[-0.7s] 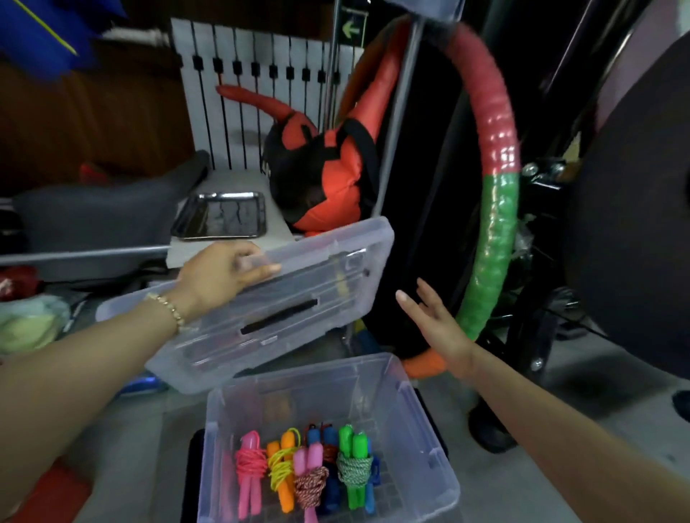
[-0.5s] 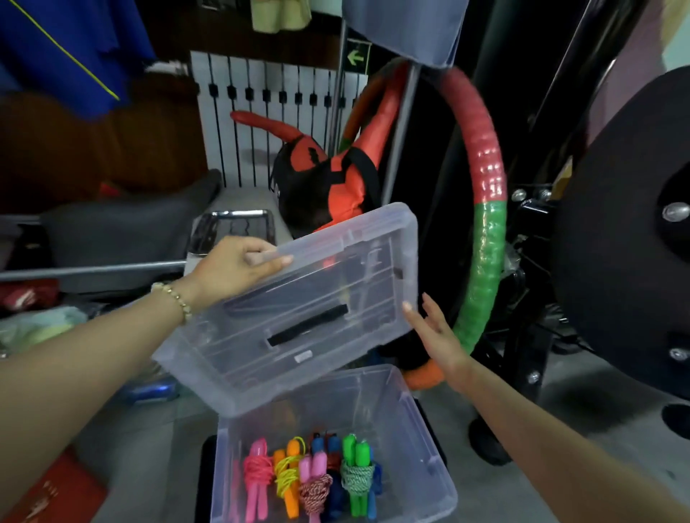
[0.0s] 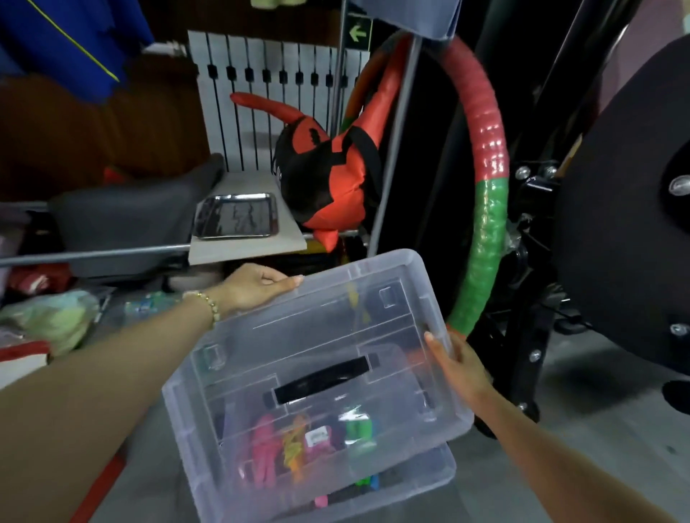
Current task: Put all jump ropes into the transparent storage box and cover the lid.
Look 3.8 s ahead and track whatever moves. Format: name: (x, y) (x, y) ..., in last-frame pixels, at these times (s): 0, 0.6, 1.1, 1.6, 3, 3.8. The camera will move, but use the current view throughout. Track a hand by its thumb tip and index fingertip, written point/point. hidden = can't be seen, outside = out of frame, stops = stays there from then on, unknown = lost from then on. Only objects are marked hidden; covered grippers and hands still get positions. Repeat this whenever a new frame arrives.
transparent plastic lid with black handle: (318, 383) (332, 413) (323, 439) (318, 457) stops
left hand: (304, 279)/(291, 296) (280, 406)/(231, 373) (270, 419)/(227, 381) (298, 439)/(272, 400) (248, 440)/(209, 429) (219, 435)/(203, 423)
right hand: (426, 332)/(422, 332) (415, 375)/(426, 392) (416, 417)/(416, 433) (417, 445)/(447, 444) (321, 449)/(337, 412) (317, 448)/(336, 412)

